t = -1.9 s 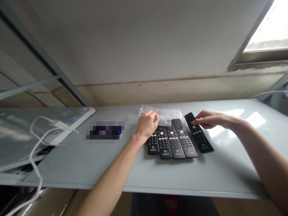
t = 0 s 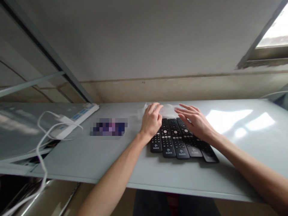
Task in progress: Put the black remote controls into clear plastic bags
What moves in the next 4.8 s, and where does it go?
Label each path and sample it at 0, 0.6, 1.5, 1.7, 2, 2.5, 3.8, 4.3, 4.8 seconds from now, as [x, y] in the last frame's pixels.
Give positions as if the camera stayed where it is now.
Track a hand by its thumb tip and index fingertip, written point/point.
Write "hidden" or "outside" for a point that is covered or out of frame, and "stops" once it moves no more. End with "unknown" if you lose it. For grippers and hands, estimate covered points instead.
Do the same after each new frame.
clear plastic bag: [166, 111] [164, 112] [166, 108] [167, 108] [166, 109] [166, 109] [160, 108] [161, 104] [160, 108]
stack of clear plastic bags: [166, 113] [165, 113] [167, 110] [168, 110] [167, 111] [166, 110] [160, 109] [161, 105] [162, 110]
left hand: [158, 113]/[164, 107] [159, 114]/[160, 112] [146, 105]/[147, 102] [146, 104]/[147, 103] [146, 110]/[143, 100] [147, 116]/[144, 99] [148, 113]/[149, 103] [146, 110]/[146, 102] [147, 110]/[146, 102]
right hand: [179, 115]/[173, 112] [181, 115]/[177, 113] [185, 110]/[185, 98] [184, 110]/[184, 98] [186, 110]/[181, 105] [185, 109]/[180, 105] unknown

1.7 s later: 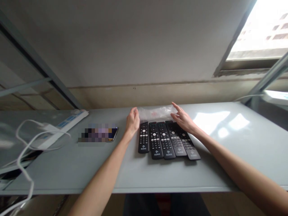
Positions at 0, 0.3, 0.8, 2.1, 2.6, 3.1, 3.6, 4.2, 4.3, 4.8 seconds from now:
clear plastic bag: [156, 113] [155, 113] [155, 114] [150, 112] [151, 108] [150, 113] [152, 114] [158, 113] stops
stack of clear plastic bags: [156, 115] [155, 115] [155, 115] [150, 114] [151, 110] [151, 114] [153, 115] [158, 114] stops
left hand: [136, 109]/[138, 108] [137, 115]/[134, 105] [137, 120]/[134, 105] [138, 118]/[139, 108] [137, 114]/[137, 108] [138, 115]/[136, 108] [139, 111]/[137, 106] [143, 114]/[139, 107] [142, 115]/[138, 107] [140, 120]/[138, 106]
right hand: [171, 113]/[171, 102] [174, 114]/[169, 109] [172, 113]/[168, 109] unknown

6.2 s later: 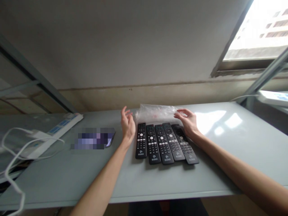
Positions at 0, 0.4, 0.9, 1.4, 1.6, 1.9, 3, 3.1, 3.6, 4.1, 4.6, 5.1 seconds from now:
clear plastic bag: [157, 111] [160, 109] [161, 108] [156, 113] [156, 114] [155, 115] [153, 115] [154, 115] [153, 116] [159, 98] [140, 108] [156, 114]
stack of clear plastic bags: [156, 116] [157, 114] [158, 112] [155, 108] [154, 109] [153, 110] [151, 109] [151, 109] [150, 111] [160, 106] stops
left hand: [131, 115]/[127, 107] [131, 117]/[130, 110] [137, 119]/[134, 110] [138, 118]/[134, 110] [139, 118]/[134, 110] [138, 117]/[135, 110] [139, 118]/[136, 109] [139, 117]/[136, 109] [138, 116]/[135, 108] [141, 113]/[141, 109] [153, 122]/[150, 108] [141, 119]/[151, 107]
right hand: [175, 114]/[177, 112] [175, 113]/[179, 113] [176, 112]/[180, 114] [175, 111]/[177, 111] [175, 111]/[176, 110] [173, 111]/[172, 111] [169, 115]/[164, 110] [169, 115]/[163, 112] [168, 117]/[163, 116] [182, 109]/[175, 101] [165, 122]/[155, 117] [167, 125]/[163, 112]

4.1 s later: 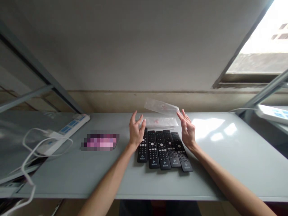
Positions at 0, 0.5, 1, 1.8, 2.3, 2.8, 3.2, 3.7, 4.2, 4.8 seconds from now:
clear plastic bag: [162, 107] [144, 117] [158, 125] [156, 125] [164, 124] [155, 124] [149, 128] [140, 130] [137, 128] [141, 132]
left hand: [145, 120]/[145, 115] [155, 130]/[153, 117] [145, 127]/[155, 118] [146, 125]/[152, 118] [143, 127]/[153, 119] [133, 124]/[140, 110] [151, 130]/[159, 121] [152, 131]/[155, 131] [155, 133]/[155, 135] [155, 135]/[158, 132]
right hand: [182, 120]/[177, 112] [166, 132]/[157, 125] [168, 135]/[165, 124] [167, 130]/[163, 129] [169, 128]/[167, 130] [171, 128]/[170, 130] [165, 134]/[162, 137] [164, 142]/[155, 141] [158, 145]/[150, 142] [185, 163]/[189, 148]

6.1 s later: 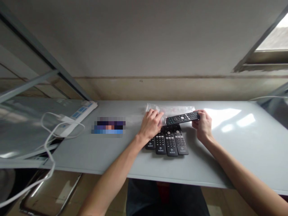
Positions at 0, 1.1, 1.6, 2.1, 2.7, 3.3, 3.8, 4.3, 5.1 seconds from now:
black remote control: [183, 118] [177, 115] [155, 122] [169, 115] [223, 127] [218, 134] [221, 137] stops
clear plastic bag: [149, 120] [158, 116] [158, 121] [175, 112] [222, 121] [218, 132] [219, 134] stops
clear plastic bag: hidden hidden hidden hidden [173, 111] [173, 111] [173, 111] [182, 113] [171, 108]
left hand: [160, 120]/[164, 115] [164, 120]/[161, 110] [164, 121]/[161, 120] [164, 120]/[163, 112] [166, 120]/[169, 109] [167, 128]/[171, 125] [167, 129]/[171, 127] [168, 130]/[170, 127] [167, 122]/[168, 111]
right hand: [198, 113]/[196, 114] [194, 112]/[200, 114] [177, 123]/[173, 122] [199, 113]/[201, 106] [221, 110]/[226, 106] [208, 128]/[203, 117] [180, 114]/[177, 104] [175, 120]/[173, 113] [177, 119]/[174, 109]

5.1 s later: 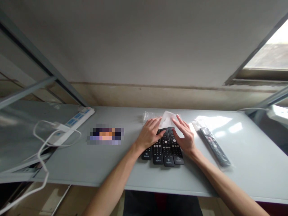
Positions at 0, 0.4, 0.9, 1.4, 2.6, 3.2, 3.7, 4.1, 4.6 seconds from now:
clear plastic bag: [169, 120] [172, 140] [170, 139] [170, 135] [152, 129] [149, 132] [145, 130] stops
left hand: [165, 132]/[166, 121] [169, 139]/[174, 123] [158, 128]/[171, 121] [159, 127]/[171, 120] [152, 129]/[167, 120] [165, 133]/[166, 128] [163, 131]/[162, 131] [161, 133]/[162, 134] [163, 133]/[162, 135]
right hand: [175, 129]/[172, 120] [171, 133]/[168, 127] [175, 154]/[164, 126] [175, 138]/[162, 130] [170, 131]/[170, 135] [168, 136]/[169, 137] [169, 140]/[158, 139] [167, 144]/[156, 142] [165, 143]/[159, 142]

